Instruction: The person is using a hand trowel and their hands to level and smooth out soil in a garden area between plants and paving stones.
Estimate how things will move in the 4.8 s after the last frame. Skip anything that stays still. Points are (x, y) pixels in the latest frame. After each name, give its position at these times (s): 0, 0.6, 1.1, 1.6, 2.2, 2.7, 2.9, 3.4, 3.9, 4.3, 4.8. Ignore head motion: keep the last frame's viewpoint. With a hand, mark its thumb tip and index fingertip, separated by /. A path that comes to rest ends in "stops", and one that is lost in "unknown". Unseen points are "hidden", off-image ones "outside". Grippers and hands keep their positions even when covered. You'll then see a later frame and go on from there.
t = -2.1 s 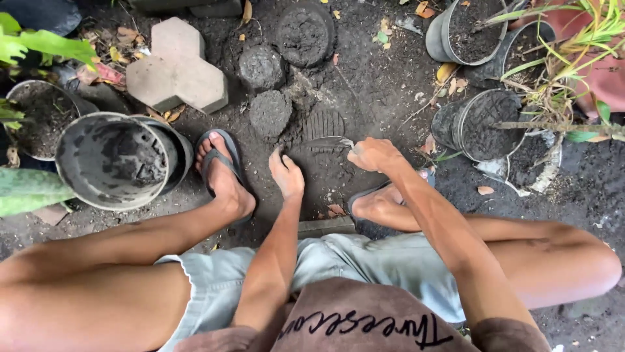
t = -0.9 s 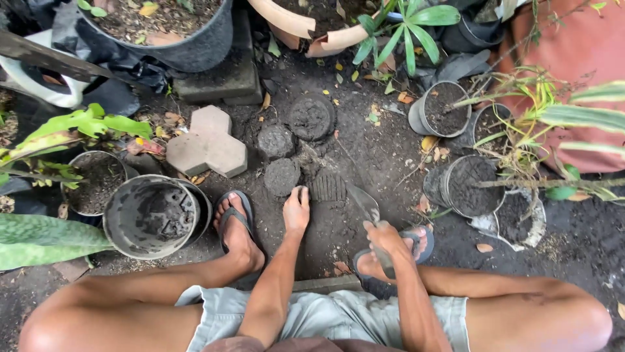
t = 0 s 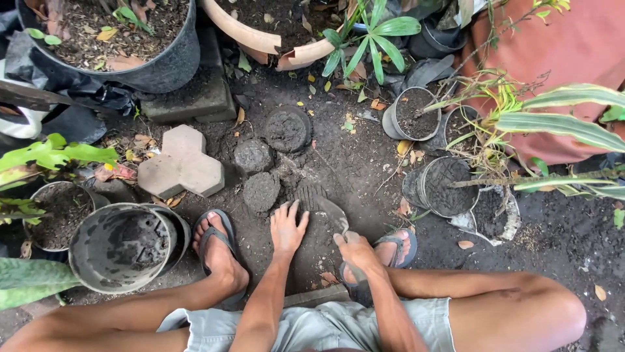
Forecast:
metal hand trowel: (339, 223) (347, 210) (349, 206) (333, 190) (330, 203) (327, 202) (327, 208) (321, 216) (316, 227) (313, 230) (311, 230)
left hand: (308, 214)/(298, 202) (292, 221)/(295, 205) (327, 238)/(323, 219) (314, 229)/(314, 223) (307, 205)/(305, 196) (311, 203)/(309, 206) (310, 209)/(308, 211) (293, 192)/(281, 197) (288, 203)/(288, 206) (283, 210)/(279, 207) (284, 211)/(285, 211)
right hand: (337, 237)/(346, 241) (344, 226)/(352, 229) (345, 223)/(347, 235) (339, 205)/(352, 205) (340, 209)/(351, 216) (336, 210)/(350, 218) (337, 215)/(352, 222) (327, 233)/(334, 251) (319, 247)/(317, 264) (315, 248)/(315, 264) (313, 248)/(313, 263)

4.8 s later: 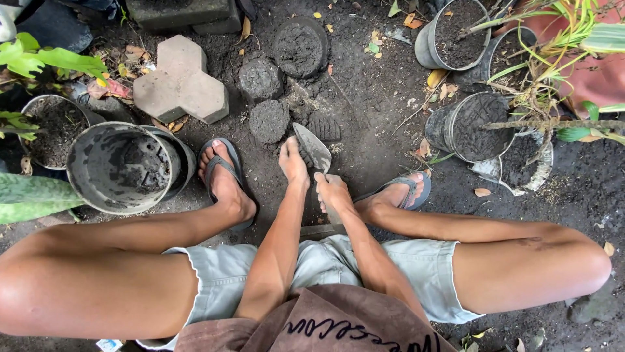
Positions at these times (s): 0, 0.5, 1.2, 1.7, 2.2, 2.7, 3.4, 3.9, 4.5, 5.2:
metal hand trowel: (319, 158) (333, 149) (330, 149) (319, 126) (314, 118) (322, 114) (322, 115) (314, 124) (340, 126) (339, 129)
left hand: (292, 137)/(293, 138) (286, 145)/(289, 146) (291, 143)/(284, 140) (278, 137)/(286, 140) (281, 134)/(274, 143) (296, 140)/(299, 142) (284, 143)/(279, 138) (288, 144)/(285, 138) (307, 152)/(300, 139) (316, 125)/(319, 126)
right hand: (320, 176)/(317, 191) (328, 169)/(325, 185) (326, 168)/(324, 183) (298, 155)/(307, 158) (293, 157)/(305, 148) (309, 144)/(307, 142) (307, 155)/(308, 146) (305, 151)/(307, 154) (351, 135)/(366, 143) (351, 142)/(361, 146)

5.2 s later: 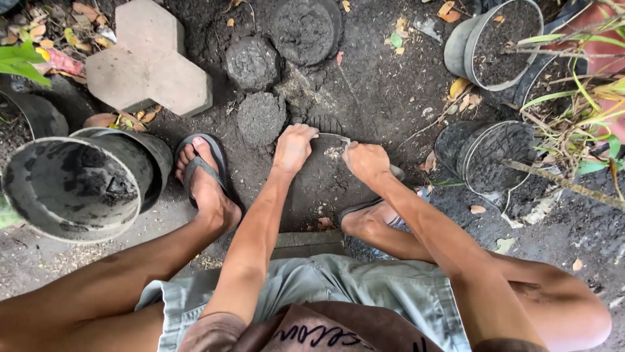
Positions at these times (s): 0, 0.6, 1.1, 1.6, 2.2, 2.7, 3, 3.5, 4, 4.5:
metal hand trowel: (338, 137) (350, 140) (384, 137) (370, 138) (361, 141) (350, 151) (371, 139) (349, 136) (342, 133) (346, 153)
left hand: (313, 134)/(317, 134) (282, 141)/(288, 129) (307, 160)/(305, 152) (307, 160)/(311, 147) (295, 154)/(289, 143) (295, 159)/(296, 147) (303, 158)/(303, 139) (309, 159)/(303, 144) (304, 156)/(297, 154) (300, 142)/(307, 126)
right hand: (348, 150)/(358, 155) (367, 155)/(375, 166) (381, 161)/(378, 178) (370, 163)/(368, 175) (370, 166)/(374, 164) (357, 172)/(368, 171) (374, 161)/(384, 164) (361, 152)/(369, 150) (351, 146)/(362, 150) (354, 169)/(368, 178)

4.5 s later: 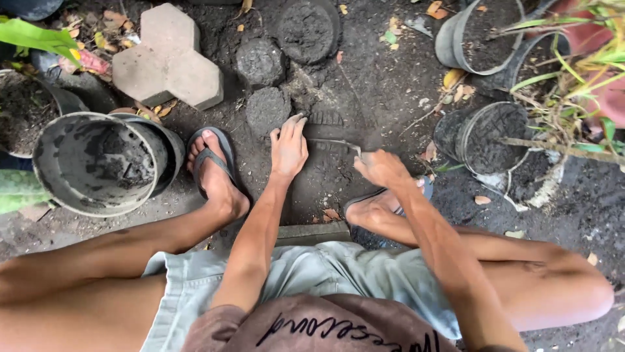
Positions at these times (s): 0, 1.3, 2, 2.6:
metal hand trowel: (346, 145) (347, 161) (327, 158) (323, 157)
left hand: (300, 133)/(306, 117) (300, 143)/(300, 135) (293, 135)/(294, 131) (290, 147)/(284, 134)
right hand: (354, 159)/(369, 169) (341, 178)/(336, 199) (323, 176)/(320, 194) (320, 175)/(317, 193)

